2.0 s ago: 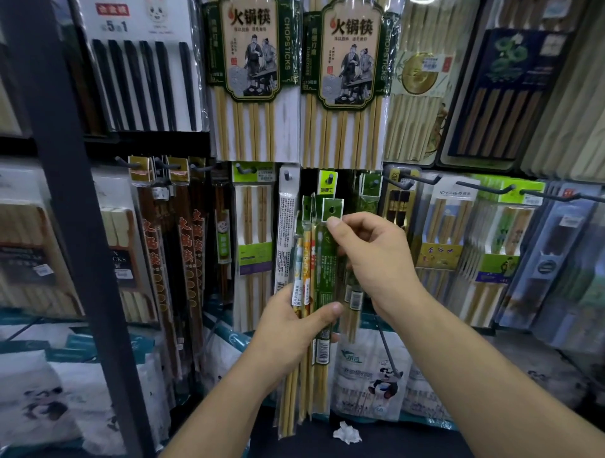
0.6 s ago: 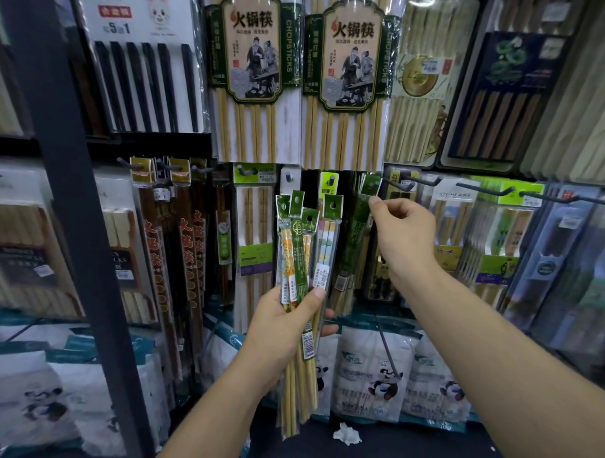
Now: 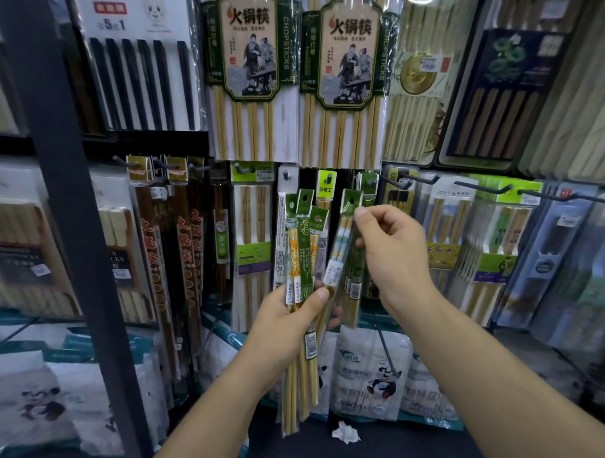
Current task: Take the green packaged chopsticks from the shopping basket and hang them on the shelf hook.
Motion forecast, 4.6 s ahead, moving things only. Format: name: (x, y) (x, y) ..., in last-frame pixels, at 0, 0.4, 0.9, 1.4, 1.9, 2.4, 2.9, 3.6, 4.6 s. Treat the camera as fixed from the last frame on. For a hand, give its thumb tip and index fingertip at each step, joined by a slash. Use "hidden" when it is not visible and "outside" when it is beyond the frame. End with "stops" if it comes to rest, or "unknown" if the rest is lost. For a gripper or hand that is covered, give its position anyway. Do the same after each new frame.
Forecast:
green-topped chopstick pack, blue pattern: (330, 283) (359, 265) (358, 265) (352, 253) (355, 255) (355, 255) (355, 255) hidden hidden
chopstick pack with green barcode label: (307, 297) (301, 291) (300, 296) (304, 303) (317, 303) (364, 280) (368, 267) (352, 270) hidden
green-topped chopstick pack, orange pattern: hidden hidden hidden hidden hidden (301, 302) (305, 305) (318, 304) (357, 264)
green-topped chopstick pack, orange pattern: hidden hidden hidden hidden hidden (296, 302) (301, 307) (307, 305) (302, 306)
left hand: (324, 289)/(327, 285) (314, 285)/(321, 287) (315, 281)/(314, 286) (305, 278)/(316, 290) (320, 285)/(323, 281) (307, 281)/(313, 285) (318, 279)/(319, 294) (318, 283)/(326, 287) (302, 278)/(315, 289)
right hand: (360, 209)/(353, 221) (384, 185)/(379, 213) (383, 185)/(377, 207) (379, 189)/(376, 205) (333, 213)/(333, 222) (382, 190)/(378, 213) (378, 190)/(372, 218) (339, 213)/(333, 228) (381, 188)/(378, 213)

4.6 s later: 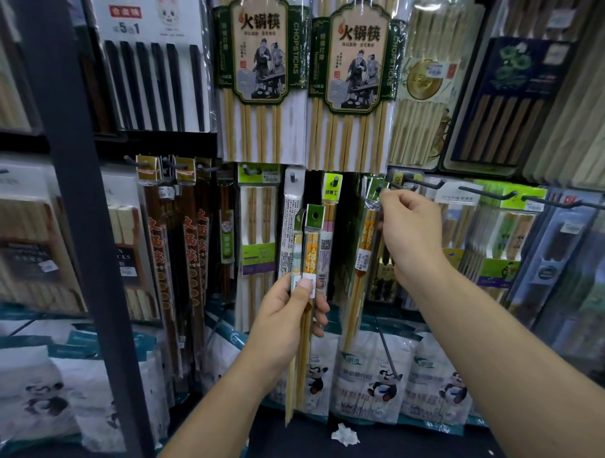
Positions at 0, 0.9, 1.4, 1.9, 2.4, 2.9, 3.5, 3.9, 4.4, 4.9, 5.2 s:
green-topped chopstick pack, orange pattern: (306, 307) (328, 298) (359, 263) (361, 263) (360, 263) (358, 263) hidden hidden hidden hidden hidden
green-topped chopstick pack, blue pattern: (294, 316) (304, 319) (301, 319) (302, 318) (302, 318) (302, 318) (356, 281) (362, 274) (361, 275) (364, 261) (358, 260)
left hand: (306, 279)/(320, 291) (318, 281)/(335, 279) (309, 281)/(331, 281) (310, 282)/(332, 281) (313, 282)/(334, 281) (314, 280)/(334, 277) (362, 261)/(370, 262) (368, 255)/(370, 249) (362, 258)/(365, 254) (374, 212)/(365, 197) (365, 203)/(354, 188)
right hand: (386, 192)/(384, 216) (356, 215)/(349, 228) (389, 189)/(381, 213) (388, 187)/(382, 211) (389, 186)/(383, 215) (386, 189)/(383, 216) (385, 195)/(378, 204) (392, 181)/(382, 206) (385, 186)/(380, 209) (368, 230)/(379, 203) (366, 231)/(373, 205)

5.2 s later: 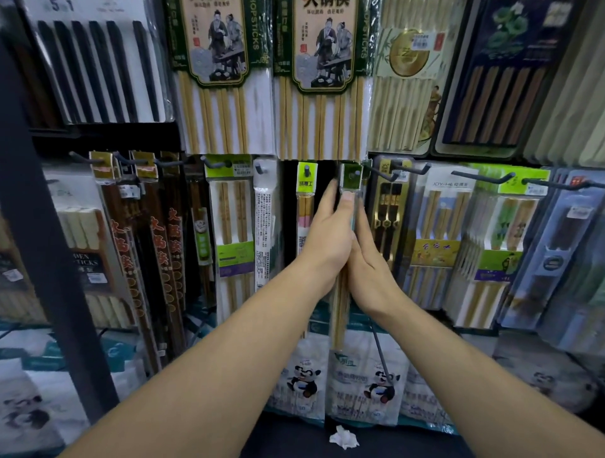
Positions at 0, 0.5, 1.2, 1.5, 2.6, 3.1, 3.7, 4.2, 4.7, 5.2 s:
green-topped chopstick pack, blue pattern: (345, 257) (343, 251) (330, 334) stops
left hand: (345, 193)/(335, 178) (343, 202)/(333, 199) (264, 444)/(267, 438) outside outside outside outside outside outside outside
right hand: (346, 225)/(356, 196) (341, 232)/(349, 207) outside outside outside outside outside outside outside outside

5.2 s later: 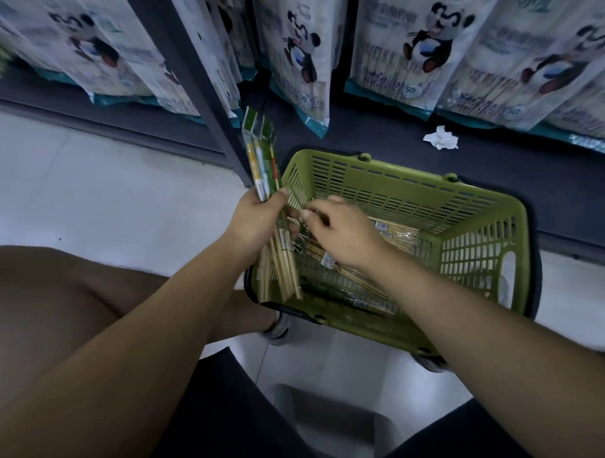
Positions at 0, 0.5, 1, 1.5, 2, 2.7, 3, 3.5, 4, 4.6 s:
chopstick pack with green barcode label: hidden (338, 296) (336, 293) (354, 219) (393, 171) hidden hidden hidden hidden hidden
green-topped chopstick pack, red label: hidden hidden hidden (347, 220) (371, 170) hidden hidden hidden hidden hidden
green-topped chopstick pack, red label: (284, 217) (272, 218) (274, 216) (298, 227) (368, 166) hidden hidden hidden hidden hidden
chopstick pack with green barcode label: (277, 215) (264, 210) (267, 211) (290, 225) (353, 165) hidden hidden hidden hidden hidden
green-topped chopstick pack, blue pattern: (270, 210) (258, 206) (261, 204) (284, 217) (348, 161) hidden hidden hidden hidden hidden
green-topped chopstick pack, orange pattern: (265, 206) (251, 202) (254, 200) (276, 215) (341, 160) hidden hidden hidden hidden hidden
left hand: (285, 190)/(285, 195) (280, 195)/(273, 205) (282, 193)/(275, 202) (300, 198)/(298, 204) (382, 145)/(386, 143) unknown
right hand: (303, 210)/(302, 212) (339, 303)/(338, 291) (340, 299)/(342, 299) (345, 220)/(346, 225) (376, 178)/(406, 165) unknown

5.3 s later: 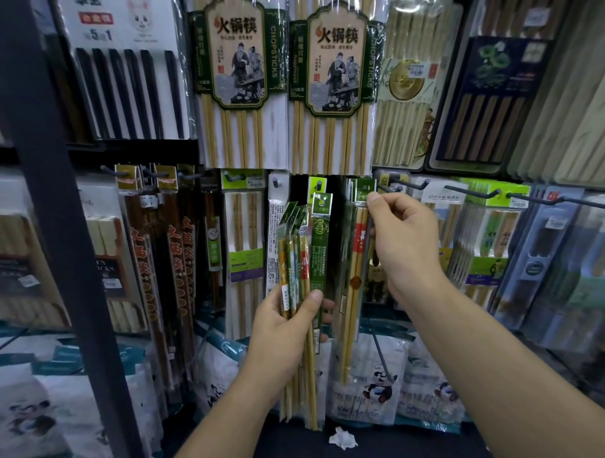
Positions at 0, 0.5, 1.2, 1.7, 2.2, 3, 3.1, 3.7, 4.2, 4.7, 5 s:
green-topped chopstick pack, red label: (354, 279) (357, 275) (347, 264) hidden hidden hidden hidden hidden hidden hidden hidden
chopstick pack with green barcode label: (318, 297) (318, 297) (324, 300) (355, 280) (360, 280) (356, 262) stops
green-topped chopstick pack, red label: (307, 312) (307, 312) (311, 314) (310, 311) (314, 313) (369, 299) (381, 289) (390, 284) (376, 268) stops
chopstick pack with green barcode label: hidden hidden hidden hidden hidden (325, 312) (320, 311) (329, 322) (340, 327) (386, 278) (388, 277)
green-topped chopstick pack, blue pattern: hidden hidden hidden hidden hidden hidden hidden (322, 319) (334, 317) (326, 322) (333, 319)
green-topped chopstick pack, blue pattern: (295, 310) (297, 310) (300, 311) (298, 311) (300, 313) (315, 312) (311, 311) (318, 316) (330, 317) (319, 319) (326, 322)
green-topped chopstick pack, orange pattern: (285, 310) (287, 310) (290, 311) (288, 311) (292, 313) (307, 312) (303, 310) (310, 314) (319, 317) (308, 319) (314, 322)
left hand: (319, 293)/(314, 290) (319, 294)/(315, 294) (323, 297)/(321, 292) (319, 293)/(318, 293) (323, 298)/(321, 296) (340, 296)/(340, 295) (334, 294)/(335, 295) (337, 295)/(339, 301) (349, 303)/(346, 294) (331, 295)/(341, 300) (337, 296)/(349, 300)
right hand: (373, 193)/(360, 211) (370, 193)/(364, 213) (369, 207)/(362, 222) (370, 194)/(358, 215) (368, 196)/(369, 227) (386, 209)/(374, 223) (399, 199)/(388, 213) (399, 200)/(396, 226) (375, 222)/(367, 235) (404, 192)/(395, 217) (404, 191)/(401, 215)

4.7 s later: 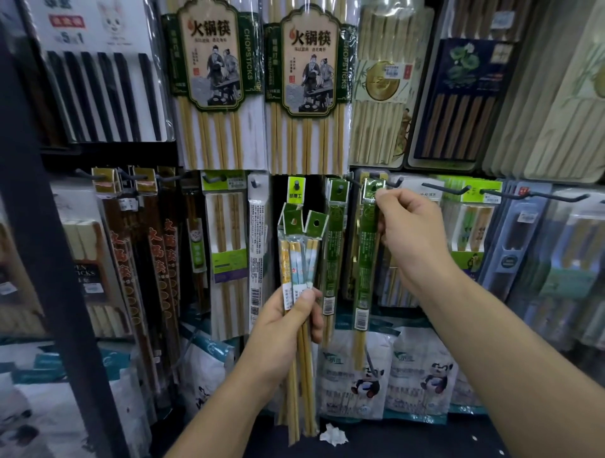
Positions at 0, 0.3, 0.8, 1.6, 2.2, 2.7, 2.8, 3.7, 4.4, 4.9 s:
chopstick pack with green barcode label: (365, 274) (368, 273) (356, 261) (353, 266) hidden hidden hidden hidden hidden hidden
green-topped chopstick pack, blue pattern: (306, 319) (313, 316) (313, 314) (368, 287) (356, 268) (359, 270) (359, 270) hidden hidden hidden
green-topped chopstick pack, blue pattern: (300, 316) (306, 319) (304, 321) (301, 322) (309, 321) (316, 319) (322, 316) (359, 272) (377, 255) hidden
green-topped chopstick pack, orange pattern: (288, 316) (295, 319) (292, 321) (292, 322) (295, 324) (304, 325) (307, 323) (300, 323) (353, 299) (367, 281)
left hand: (310, 293)/(321, 297) (316, 293)/(330, 297) (314, 294)/(326, 293) (311, 294)/(330, 290) (313, 289)/(325, 301) (323, 294)/(331, 297) (325, 294)/(336, 294) (307, 291)/(322, 292) (357, 278)/(363, 283) (361, 276)/(369, 272)
right hand: (379, 190)/(372, 215) (380, 189)/(379, 213) (374, 205)/(367, 219) (382, 188)/(373, 210) (379, 197)/(375, 220) (338, 236)/(333, 247) (342, 232)/(336, 243) (376, 198)/(375, 221) (372, 207)/(368, 228) (379, 193)/(380, 218)

